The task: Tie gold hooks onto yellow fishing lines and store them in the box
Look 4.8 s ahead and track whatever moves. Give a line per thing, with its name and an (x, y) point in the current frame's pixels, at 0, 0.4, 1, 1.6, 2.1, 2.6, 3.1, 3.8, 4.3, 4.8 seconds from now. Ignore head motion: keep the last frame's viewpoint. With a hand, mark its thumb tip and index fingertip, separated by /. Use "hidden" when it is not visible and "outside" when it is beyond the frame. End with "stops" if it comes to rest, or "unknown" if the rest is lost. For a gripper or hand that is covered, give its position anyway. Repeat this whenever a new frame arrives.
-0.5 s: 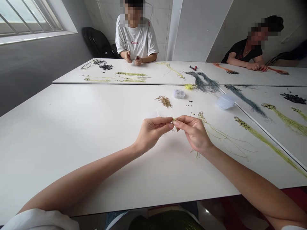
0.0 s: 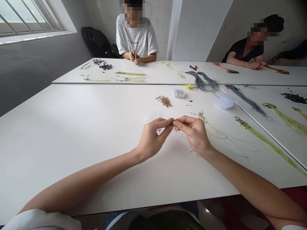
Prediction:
bunch of gold hooks with short yellow lines: (175, 124) (177, 123) (176, 124) (176, 125) (176, 126) (176, 125) (175, 126) (173, 123) (169, 120) (169, 120)
left hand: (174, 128)/(177, 121) (173, 123)/(177, 121) (174, 126)/(174, 120) (174, 126)/(175, 116) (174, 126)/(173, 132) (175, 128)/(175, 135) (175, 130)/(176, 136) (174, 127)/(173, 136) (171, 123)/(174, 132) (171, 123)/(176, 129)

